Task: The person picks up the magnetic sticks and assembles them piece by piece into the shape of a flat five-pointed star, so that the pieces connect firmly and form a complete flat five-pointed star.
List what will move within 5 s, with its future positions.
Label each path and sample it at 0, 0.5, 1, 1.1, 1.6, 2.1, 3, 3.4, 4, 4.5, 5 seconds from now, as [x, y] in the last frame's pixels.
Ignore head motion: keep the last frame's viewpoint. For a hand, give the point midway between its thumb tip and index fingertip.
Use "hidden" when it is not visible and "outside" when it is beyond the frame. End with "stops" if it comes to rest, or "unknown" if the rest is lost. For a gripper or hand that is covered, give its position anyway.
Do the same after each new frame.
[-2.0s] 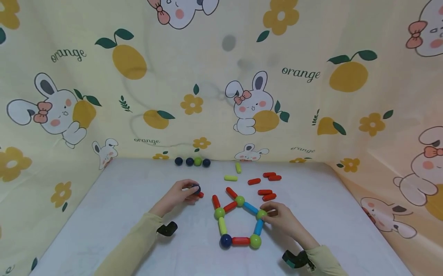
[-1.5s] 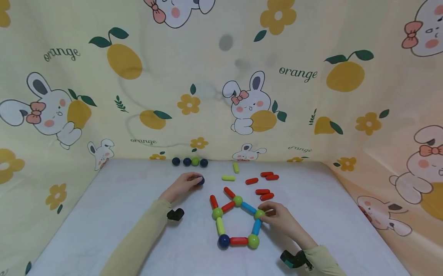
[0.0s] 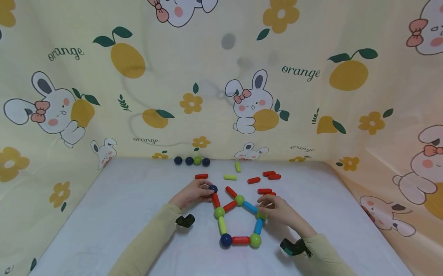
magnetic stick-and-ball star frame: [240, 221] [240, 221] [240, 221] [240, 221] [240, 221] [240, 221] [240, 221] [235, 221] [204, 222] stops
dark blue magnetic ball: [213, 189] [215, 189] [216, 188] [216, 188] [217, 189] [218, 189] [219, 190] [220, 188] [206, 186] stops
left hand: [218, 188] [218, 187] [219, 187] [219, 187] [221, 188] [222, 188] [223, 204] [220, 203] [198, 201] stops
right hand: [261, 205] [241, 188] [232, 190] [231, 191] [231, 191] [231, 192] [241, 194] [241, 197] [225, 200] [217, 174] [209, 174]

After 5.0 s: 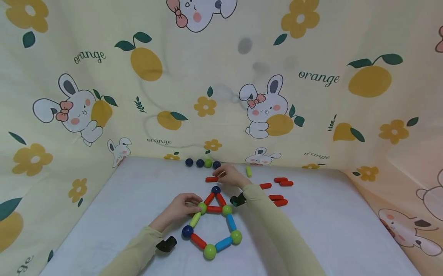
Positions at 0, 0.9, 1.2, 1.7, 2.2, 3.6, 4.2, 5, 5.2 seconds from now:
red magnetic stick: [211, 179] [222, 180] [235, 191] [242, 204] [238, 206] stops
red magnetic stick: [281, 203] [281, 203] [281, 203] [281, 203] [281, 203] [277, 206] [252, 223] [245, 223] [245, 223]
right hand: [220, 177] [229, 179] [241, 190] [249, 203] [246, 204] [280, 206] [255, 222] [247, 222] [250, 218]

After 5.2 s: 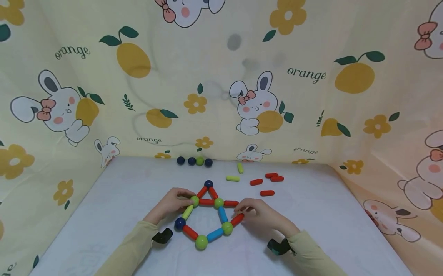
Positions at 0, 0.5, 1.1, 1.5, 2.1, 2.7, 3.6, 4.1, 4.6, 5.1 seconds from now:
magnetic stick-and-ball star frame: [204, 218] [205, 218] [206, 219] [209, 225] [209, 225] [211, 223] [212, 223] [216, 220] [222, 216] [230, 217]
dark blue magnetic ball: [208, 184] [208, 184] [207, 185] [200, 190] [199, 191] [191, 194] [188, 197] [185, 203] [186, 212] [194, 225]
red magnetic stick: [231, 204] [231, 204] [231, 204] [229, 200] [229, 200] [221, 197] [219, 195] [215, 193] [212, 193] [212, 197]
red magnetic stick: [237, 219] [238, 219] [238, 219] [238, 216] [237, 216] [234, 205] [232, 202] [228, 195] [224, 190] [222, 191]
left hand: [200, 198] [201, 196] [200, 192] [200, 192] [201, 202] [196, 205] [194, 207] [195, 210] [197, 219] [197, 223]
right hand: [242, 214] [246, 228] [238, 230] [241, 223] [236, 225] [238, 215] [231, 243] [241, 231] [249, 220] [255, 213]

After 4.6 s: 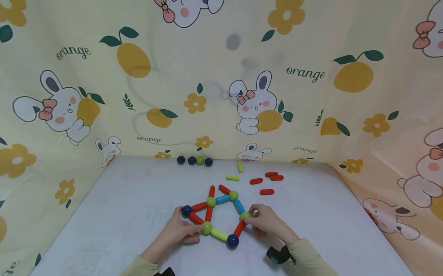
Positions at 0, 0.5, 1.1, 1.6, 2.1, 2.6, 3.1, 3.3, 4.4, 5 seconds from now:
dark blue magnetic ball: [186, 211] [194, 224] stops
dark blue magnetic ball: [181, 160] [181, 160] [181, 160] [181, 160] [181, 160] [186, 172] [207, 183] [209, 184] stops
left hand: [197, 218] [196, 221] [184, 170] [181, 152] [188, 158] [192, 170] [214, 180] stops
right hand: [248, 218] [255, 211] [255, 210] [255, 209] [254, 209] [255, 210] [255, 209] [255, 210] [255, 209] [233, 182]

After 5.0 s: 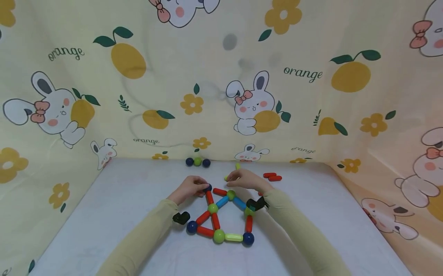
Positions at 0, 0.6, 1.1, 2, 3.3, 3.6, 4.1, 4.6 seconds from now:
magnetic stick-and-ball star frame: [228, 217] [228, 217] [228, 217] [229, 217] [229, 218] [229, 217] [208, 215] [200, 213]
dark blue magnetic ball: [192, 227] [192, 227] [192, 227] [192, 224] [193, 215] [193, 214] [176, 203] [172, 195]
red magnetic stick: [210, 198] [209, 198] [212, 197] [214, 197] [219, 194] [219, 194] [207, 191] [204, 189]
red magnetic stick: [220, 192] [218, 191] [219, 189] hidden [230, 191] [230, 191] [219, 191] [215, 189]
dark blue magnetic ball: [208, 187] [209, 187] [212, 186] [213, 186] [221, 185] [221, 185] [212, 183] [210, 181]
left hand: [212, 185] [213, 184] [215, 183] [219, 187] [214, 197] [204, 209] [185, 200] [179, 193]
right hand: [231, 183] [221, 189] [222, 189] [223, 189] [231, 189] [231, 188] [235, 178] [235, 178]

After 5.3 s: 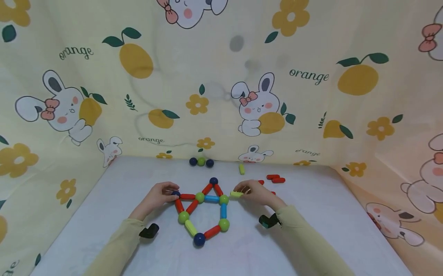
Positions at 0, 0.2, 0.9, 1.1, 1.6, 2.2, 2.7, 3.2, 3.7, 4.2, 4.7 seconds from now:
magnetic stick-and-ball star frame: [204, 213] [203, 213] [203, 213] [203, 213] [203, 213] [203, 213] [204, 213] [204, 213] [207, 217] [212, 217] [213, 216]
dark blue magnetic ball: [176, 195] [176, 195] [176, 195] [176, 194] [176, 195] [176, 194] [176, 194] [176, 196] [171, 215] [174, 232] [177, 237]
red magnetic stick: [207, 189] [207, 189] [207, 189] [207, 189] [207, 189] [207, 189] [207, 189] [207, 189] [201, 193] [193, 200] [193, 201]
red magnetic stick: [218, 190] [218, 190] [218, 190] [218, 190] [218, 190] [218, 190] [218, 190] [218, 190] [212, 190] [203, 193] [201, 194]
dark blue magnetic ball: [214, 182] [214, 182] [214, 182] [214, 182] [214, 182] [214, 182] [214, 182] [214, 182] [203, 184] [191, 190] [190, 192]
lime green magnetic stick: [237, 195] [236, 199] [236, 200] [236, 200] [236, 200] [236, 200] [236, 200] [236, 200] [231, 193] [221, 188] [219, 188]
red magnetic stick: [273, 193] [273, 193] [273, 193] [268, 194] [264, 193] [239, 216] [235, 219] [236, 218] [237, 210] [234, 200] [235, 197]
left hand: [183, 192] [183, 192] [183, 192] [183, 192] [183, 192] [183, 192] [183, 192] [183, 193] [184, 206] [199, 209] [199, 213]
right hand: [241, 194] [240, 198] [269, 192] [276, 192] [267, 194] [243, 215] [240, 217] [239, 231] [236, 223] [236, 212] [237, 208]

